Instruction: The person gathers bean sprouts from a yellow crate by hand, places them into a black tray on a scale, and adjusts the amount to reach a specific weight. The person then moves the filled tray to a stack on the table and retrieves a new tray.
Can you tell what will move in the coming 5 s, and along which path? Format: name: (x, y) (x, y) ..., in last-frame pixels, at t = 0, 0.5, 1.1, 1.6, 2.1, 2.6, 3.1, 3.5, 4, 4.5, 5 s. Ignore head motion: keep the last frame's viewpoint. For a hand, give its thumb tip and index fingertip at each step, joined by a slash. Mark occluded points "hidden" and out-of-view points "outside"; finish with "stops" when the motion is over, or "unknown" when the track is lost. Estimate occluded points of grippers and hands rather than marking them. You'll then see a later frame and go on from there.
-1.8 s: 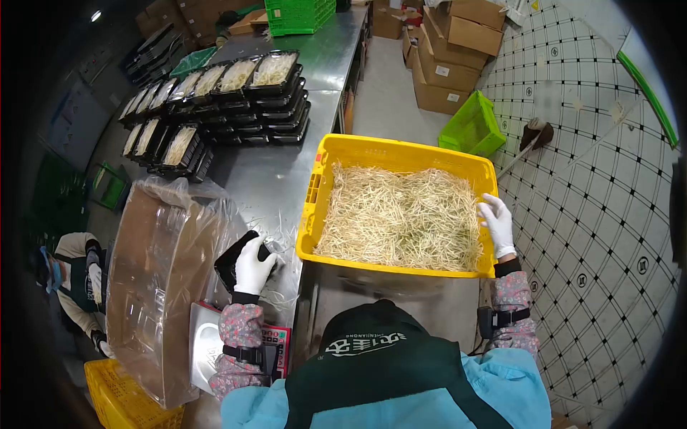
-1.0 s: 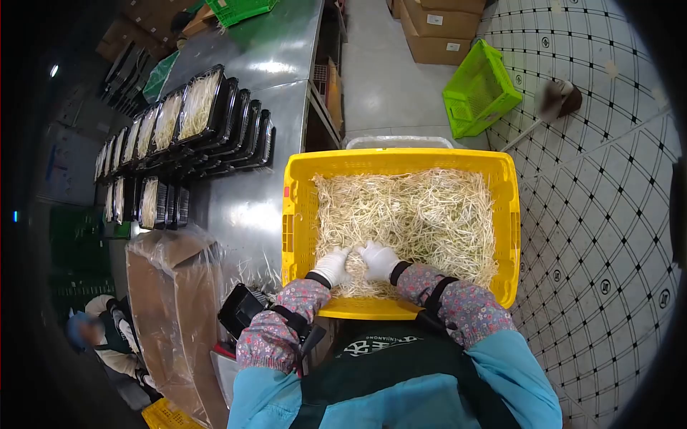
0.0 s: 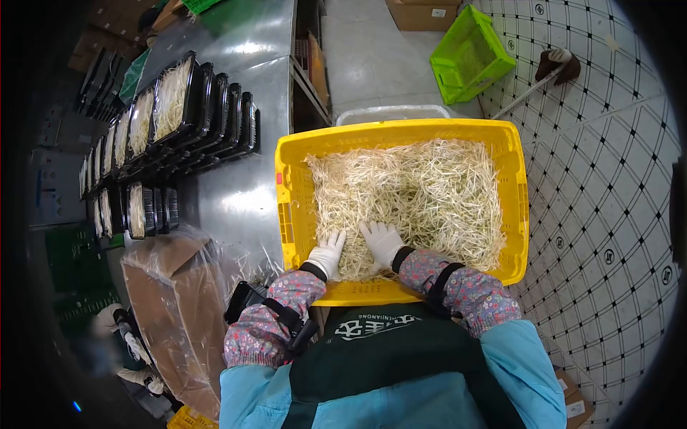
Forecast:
large handful of bean sprouts: hidden hidden hidden hidden hidden hidden hidden hidden hidden (378, 253) (373, 233)
left hand: (337, 280)/(342, 231) (337, 275)/(350, 222) (340, 277)/(352, 225) (344, 276)/(354, 231) (350, 273)/(346, 236) (363, 202)/(357, 163) (363, 242)/(362, 227) (366, 291)/(373, 277) (359, 286)/(364, 267) (363, 284)/(354, 234) (360, 256)/(348, 232)
right hand: (375, 269)/(365, 224) (373, 268)/(370, 234) (374, 258)/(369, 235) (372, 264)/(369, 244) (374, 262)/(368, 239) (398, 186)/(377, 165) (403, 240)/(400, 224) (414, 271)/(409, 256) (404, 268)/(400, 249) (407, 279)/(399, 231) (407, 229)/(399, 216)

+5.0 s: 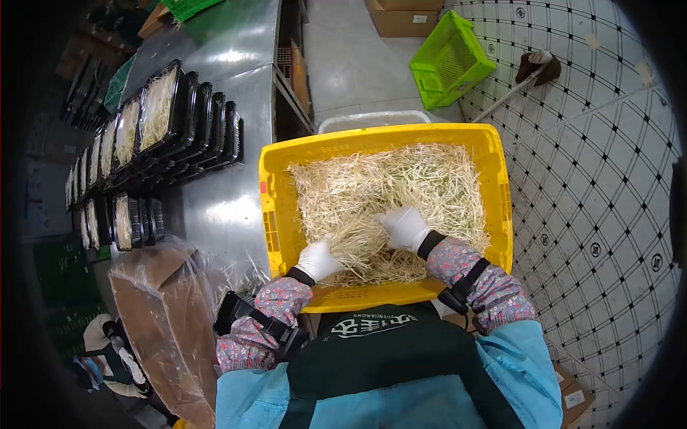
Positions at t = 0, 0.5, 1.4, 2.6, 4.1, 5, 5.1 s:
black plastic tray: (231, 312) (231, 312) (231, 312) (231, 312) (231, 312) (209, 368) (212, 380)
large handful of bean sprouts: (357, 238) (362, 246) (369, 240) (354, 227) (339, 244) (273, 300) (247, 339)
left hand: (346, 262)/(333, 239) (349, 266)/(349, 227) (352, 261)/(359, 231) (339, 255)/(320, 220) (230, 340)/(228, 342) (209, 376)/(186, 382) (226, 383)/(196, 392)
right hand: (391, 233)/(383, 220) (375, 241)/(358, 201) (366, 216)/(361, 194) (364, 206)/(365, 186) (355, 272)/(349, 223) (302, 292)/(265, 268) (274, 325)/(240, 309)

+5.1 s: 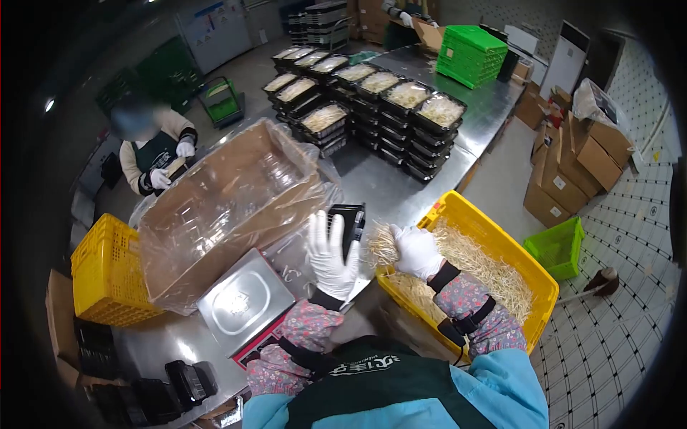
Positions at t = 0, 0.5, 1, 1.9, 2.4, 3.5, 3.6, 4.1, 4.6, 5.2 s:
black plastic tray: (343, 231) (250, 285) (229, 292) (226, 289) (212, 288) (223, 315) (221, 319) (226, 303) (237, 283) (238, 287)
large handful of bean sprouts: (383, 246) (233, 289) (221, 294) (227, 288) (212, 289) (227, 314) (225, 316) (230, 301) (241, 281) (238, 288)
small clump of loose bean sprouts: hidden hidden hidden hidden (215, 262) (299, 241) (299, 241) (324, 238) (302, 232) (325, 238)
left hand: (353, 242)/(337, 216) (232, 298)/(227, 288) (224, 298)/(213, 282) (222, 291)/(217, 279) (203, 296)/(195, 285) (241, 321)/(223, 300) (239, 327)/(219, 304) (241, 311)/(218, 289) (250, 291)/(228, 267) (335, 280)/(315, 241)
right hand: (400, 260)/(396, 230) (241, 293)/(223, 279) (234, 295)/(214, 272) (254, 275)/(253, 270) (210, 257)/(211, 253) (216, 253)/(216, 243) (223, 272)/(219, 262) (328, 223)/(338, 209) (305, 250)/(311, 225) (352, 268)/(344, 228)

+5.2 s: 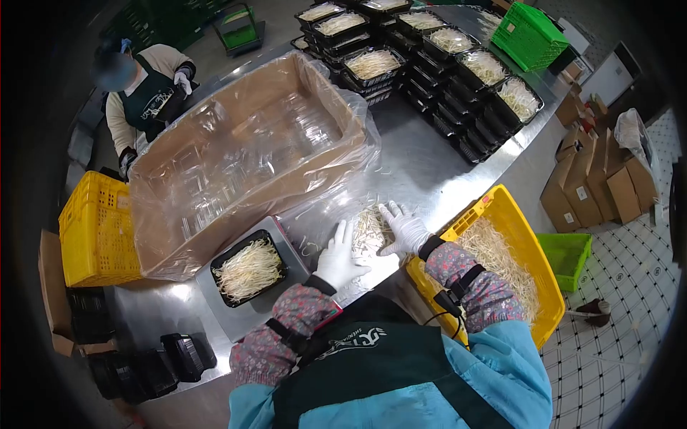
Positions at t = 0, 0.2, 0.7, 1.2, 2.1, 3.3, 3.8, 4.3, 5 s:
small clump of loose bean sprouts: (370, 228) (373, 220) (376, 216) (363, 227) (197, 295) hidden hidden hidden hidden
left hand: (367, 271)/(349, 222) (363, 250)/(355, 221) (365, 244)/(366, 234) (326, 291)/(326, 276) (207, 291)/(197, 273) (192, 292)/(180, 278) (229, 285)/(219, 264) (241, 272)/(239, 262) (204, 297)/(199, 283)
right hand: (385, 255)/(382, 206) (383, 246)/(383, 207) (378, 228)/(380, 215) (370, 233)/(373, 224) (242, 276)/(233, 261) (278, 231)/(272, 215) (278, 268)/(261, 221) (276, 260)/(281, 251) (253, 268)/(245, 258)

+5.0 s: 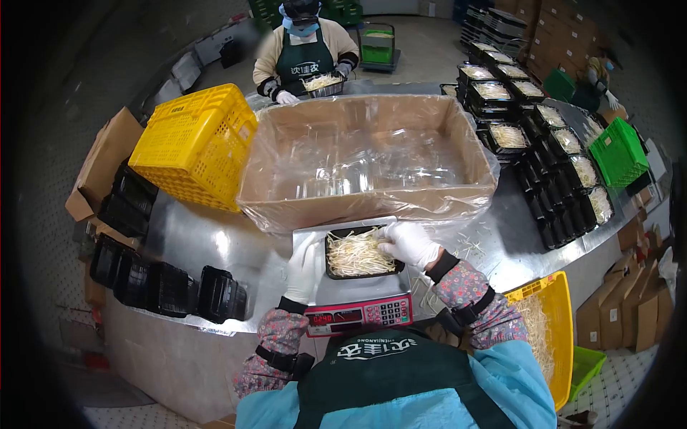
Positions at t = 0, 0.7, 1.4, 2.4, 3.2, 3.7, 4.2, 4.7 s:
large handful of bean sprouts: (360, 253) (360, 253) (360, 253) (360, 253) (360, 253) (361, 251) (362, 252) (372, 243)
clear plastic lid: hidden hidden (417, 175) (410, 167) (367, 256) (361, 249) (363, 249) (374, 241)
left hand: (314, 250)/(314, 237) (362, 248)/(358, 233) (373, 260)/(367, 233) (312, 274)/(305, 257) (342, 271)/(340, 251) (327, 236)/(327, 231) (328, 249)/(325, 246) (341, 263)/(334, 262)
right hand: (381, 247)/(377, 236) (363, 253)/(360, 236) (438, 188)/(439, 167) (429, 174)/(427, 170) (402, 253)/(402, 237) (383, 225)/(387, 224) (388, 239)/(397, 241) (407, 265)/(415, 259)

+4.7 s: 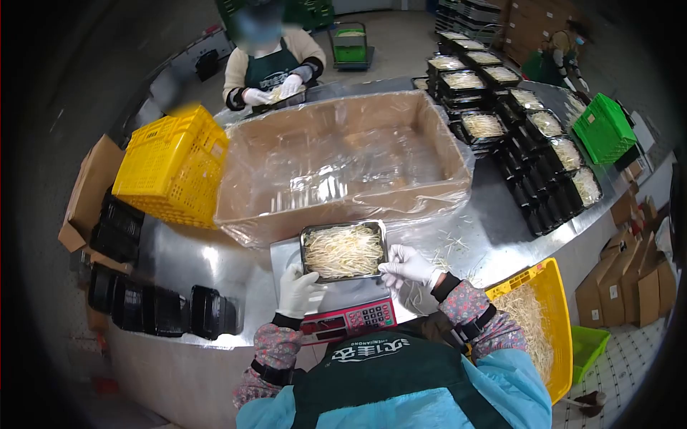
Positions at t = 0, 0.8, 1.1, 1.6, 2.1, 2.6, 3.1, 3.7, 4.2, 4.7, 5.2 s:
black plastic tray: (343, 252) (486, 115) stops
large handful of bean sprouts: (343, 252) (486, 113) stops
clear plastic lid: (343, 250) (487, 112) (485, 105) (484, 111) stops
black plastic tray: (215, 313) (215, 313) (215, 313) (215, 313) (215, 313) (215, 313) (201, 309) (430, 256) (423, 248) stops
left hand: (314, 275)/(308, 274) (325, 260)/(327, 253) (310, 272)/(311, 267) (322, 258)/(323, 252) (326, 258)/(299, 244) (315, 285)/(296, 267) (216, 321)/(212, 321) (411, 281)/(419, 278) (497, 332)/(517, 315) (469, 337)/(503, 329) (503, 326)/(518, 316)
right hand: (381, 271)/(389, 264) (491, 116)/(499, 121) (491, 114)/(505, 119) (473, 110)/(479, 103) (482, 91)/(488, 77) (519, 91)/(515, 72) (490, 171)/(490, 146) (558, 347)/(575, 332) (530, 411)/(545, 407) (482, 363)/(503, 339) (518, 344)/(524, 328)

